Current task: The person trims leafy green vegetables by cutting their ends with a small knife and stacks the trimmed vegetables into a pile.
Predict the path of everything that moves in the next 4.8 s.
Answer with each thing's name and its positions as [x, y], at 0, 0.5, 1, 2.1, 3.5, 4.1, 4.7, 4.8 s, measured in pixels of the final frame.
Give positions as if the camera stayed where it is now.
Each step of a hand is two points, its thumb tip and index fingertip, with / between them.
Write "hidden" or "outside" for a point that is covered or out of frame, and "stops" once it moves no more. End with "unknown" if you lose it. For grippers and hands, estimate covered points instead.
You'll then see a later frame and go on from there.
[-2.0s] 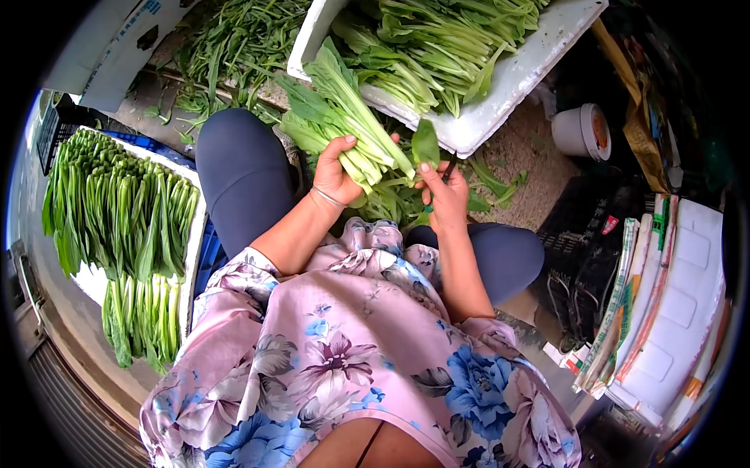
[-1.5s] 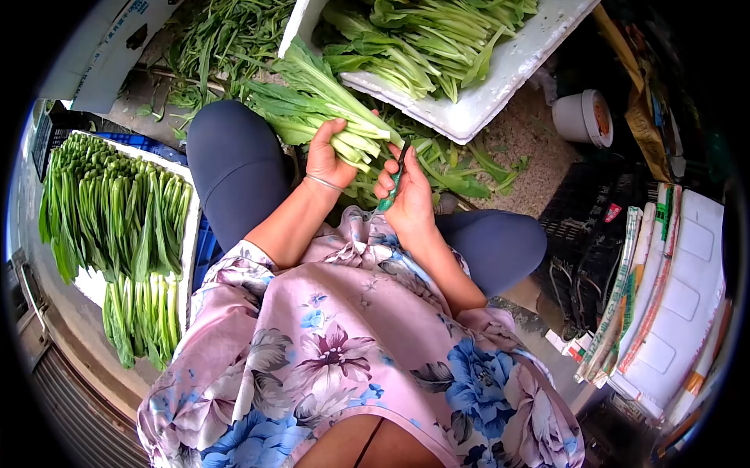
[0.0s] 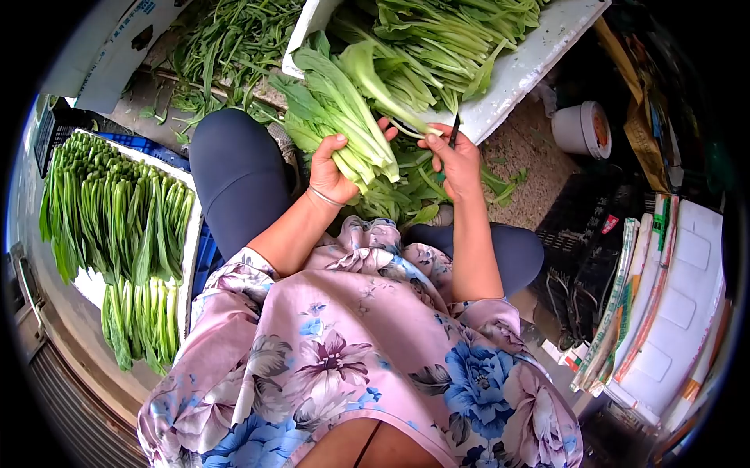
small green-handled knife: [452, 138] [414, 197] [412, 211] [487, 102] [405, 207] [419, 225] hidden hidden
large bunch of leafy greens: [337, 121] [342, 122] [340, 124] [335, 118] [342, 123] [352, 127] [347, 99] [303, 86]
left hand: [345, 136]/[374, 116] [350, 138]/[374, 123] [350, 141]/[374, 126] [341, 136]/[367, 117] [348, 135]/[377, 116] [372, 157]/[394, 142] [379, 175]/[385, 148] [348, 169]/[348, 128]
right hand: [430, 137]/[429, 127] [427, 166]/[414, 156] [408, 180]/[406, 188] [469, 82]/[468, 85] [420, 162]/[408, 171] [420, 181]/[416, 193] [398, 145]/[397, 130] [368, 132]/[366, 111]

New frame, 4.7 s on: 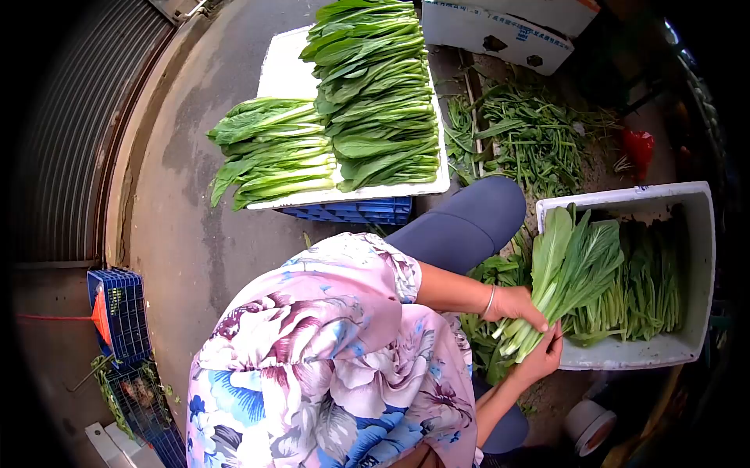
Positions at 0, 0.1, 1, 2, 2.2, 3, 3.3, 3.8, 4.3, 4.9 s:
small green-handled knife: hidden hidden hidden hidden hidden [500, 288] [563, 310] [562, 305] [575, 308] [560, 366]
large bunch of leafy greens: [562, 278] [572, 254] [235, 71] [246, 82] [229, 75] [315, 88] stops
small bunch of leafy greens: hidden hidden hidden hidden hidden hidden hidden [566, 271] [577, 271] [574, 294]
left hand: [541, 331]/[551, 322] [552, 317]/[565, 300] [270, 51]/[265, 68] [291, 65]/[293, 78] [294, 51]/[297, 60] [273, 53]/[271, 48] [577, 113]/[591, 127] unknown
right hand: [553, 327]/[557, 319] [567, 311]/[573, 301] [525, 255]/[527, 248] [506, 256]/[507, 251] [507, 261]/[509, 256] [495, 285]/[499, 283] [558, 304]/[560, 304] [558, 304]/[563, 306] [568, 301]/[564, 307] [566, 350]/[570, 345]

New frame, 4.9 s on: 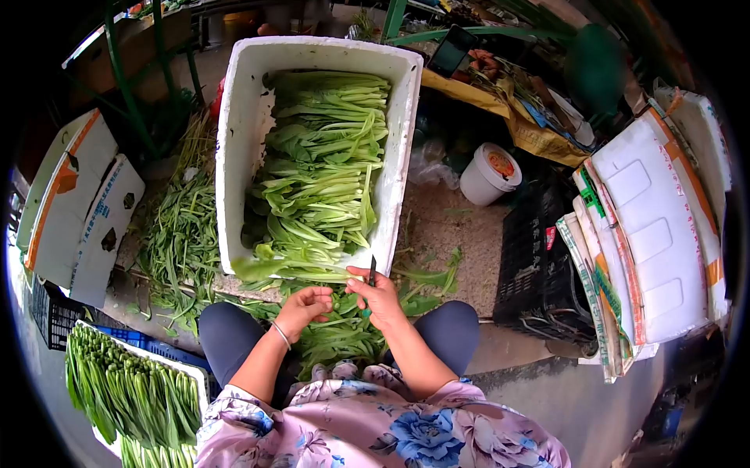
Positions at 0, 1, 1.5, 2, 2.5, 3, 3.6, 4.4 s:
small green-handled knife: [370, 284] [345, 305] [353, 322] [356, 312] [357, 302] [350, 308] [333, 312] [353, 335]
small bunch of leafy greens: [291, 270] [278, 284] [281, 281] [290, 268] [298, 247] [281, 276] [272, 280] [283, 280]
left hand: [326, 304]/[329, 294] [316, 293]/[311, 276] [320, 300]/[316, 277] [329, 304]/[328, 288] [330, 303]/[328, 284] [318, 289]/[315, 276] [307, 284]/[305, 275] [307, 289]/[301, 279]
right hand: [351, 281]/[349, 270] [346, 286]/[334, 283] [352, 293]/[345, 301] [351, 292]/[347, 298] [356, 280]/[348, 281] [342, 289]/[340, 298] [335, 292]/[329, 298] [345, 304]/[340, 308]

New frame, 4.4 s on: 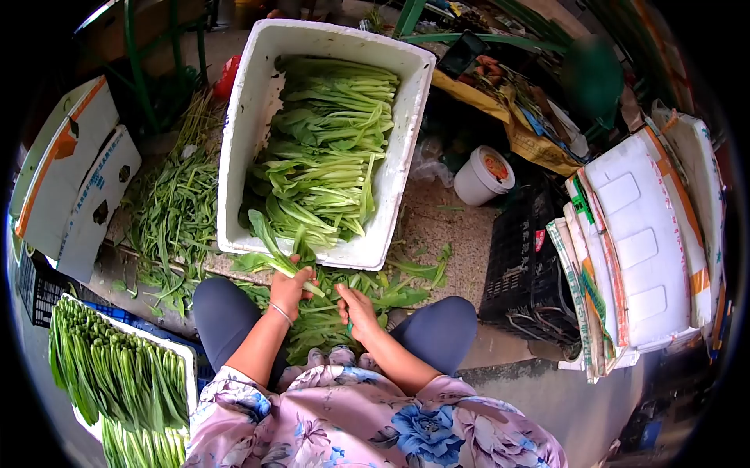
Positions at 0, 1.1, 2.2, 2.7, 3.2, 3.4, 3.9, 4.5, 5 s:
small green-handled knife: [348, 318] [347, 275] [332, 217] [365, 256] [358, 274] [361, 269] [347, 288] [348, 287] [331, 274]
small bunch of leafy greens: [281, 260] [289, 257] [260, 256] [287, 255] [288, 243] [281, 244] [268, 245] [268, 249] [261, 250]
left hand: [306, 270]/[299, 260] [313, 272]/[307, 261] [280, 263]/[273, 257] [301, 264]/[297, 256] [314, 266]/[313, 254] [316, 268]/[315, 257] [314, 268]/[311, 260] [309, 264]/[304, 254] [307, 265]/[304, 260]
right hand: [342, 287]/[336, 291] [332, 277]/[332, 280] [320, 222]/[327, 226] [354, 243]/[348, 248] [347, 280]/[344, 274] [346, 275]/[344, 271] [348, 267]/[345, 277] [333, 285]/[337, 280] [318, 276]/[323, 272]

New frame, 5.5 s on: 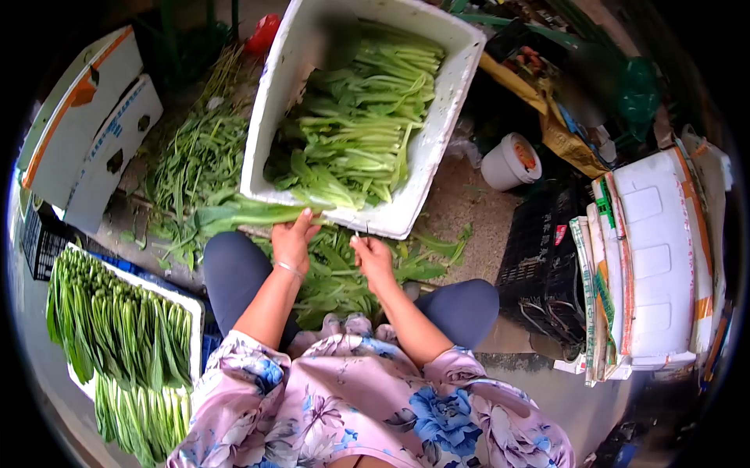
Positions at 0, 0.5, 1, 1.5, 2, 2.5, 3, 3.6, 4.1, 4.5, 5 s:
small green-handled knife: [359, 243] [359, 200] [375, 217] [370, 250] [349, 253] [362, 281] [363, 241] [356, 213] [352, 197] [371, 220] [371, 229]
small bunch of leafy greens: [258, 215] [267, 211] [269, 210] [289, 211] [282, 209] [283, 208] [300, 201] [272, 201] [260, 202] [257, 204] [268, 206]
left hand: [308, 211]/[306, 205] [303, 221]/[297, 210] [304, 217]/[300, 215] [331, 220]/[326, 216] [327, 221]/[313, 223] [324, 222]/[310, 222] [338, 231]/[331, 220] [303, 211]/[302, 208] [291, 210]/[287, 203] [286, 209]/[284, 208] [300, 210]/[297, 210]
right hand: [354, 236]/[354, 248] [354, 202]/[361, 201] [360, 196]/[362, 200] [371, 226]/[359, 229] [359, 229]/[344, 231] [349, 258]/[341, 258] [357, 233]/[348, 237] [330, 284]/[331, 291] [350, 207]/[355, 199] [357, 197]/[356, 201] [365, 213]/[359, 213]

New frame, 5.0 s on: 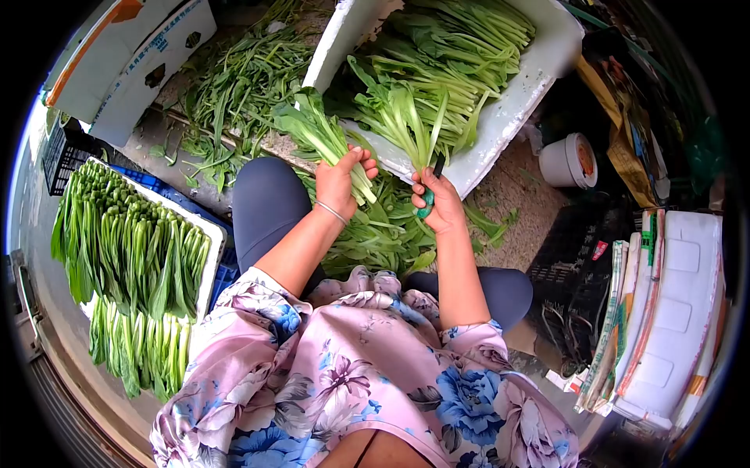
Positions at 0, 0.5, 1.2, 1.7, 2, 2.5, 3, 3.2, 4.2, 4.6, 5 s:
small green-handled knife: [430, 188] [424, 195] [419, 196] [428, 193] [444, 188] [418, 205] [394, 215] [391, 218] [385, 272] [429, 201] [427, 213]
small bunch of leafy greens: [323, 138] [341, 136] [335, 152] [346, 156] [352, 148] [353, 147] [342, 143] [345, 142] [365, 140] [378, 137] [388, 154]
left hand: [359, 150]/[356, 149] [386, 159]/[376, 150] [373, 161]/[375, 161] [382, 165]/[381, 166] [386, 158]/[390, 157] [382, 158]/[383, 158] [371, 151]/[372, 150] [367, 151]/[371, 155] [393, 171]/[394, 164] [406, 192]/[405, 179] [411, 206]/[411, 189]
right hand: [429, 170]/[421, 168] [410, 183]/[408, 171] [414, 174]/[410, 168] [424, 169]/[423, 164] [422, 175]/[431, 164] [405, 195]/[411, 178] [412, 185]/[390, 185] [400, 181]/[386, 184] [383, 244]/[378, 253] [411, 195]/[408, 195] [418, 197]/[412, 200]

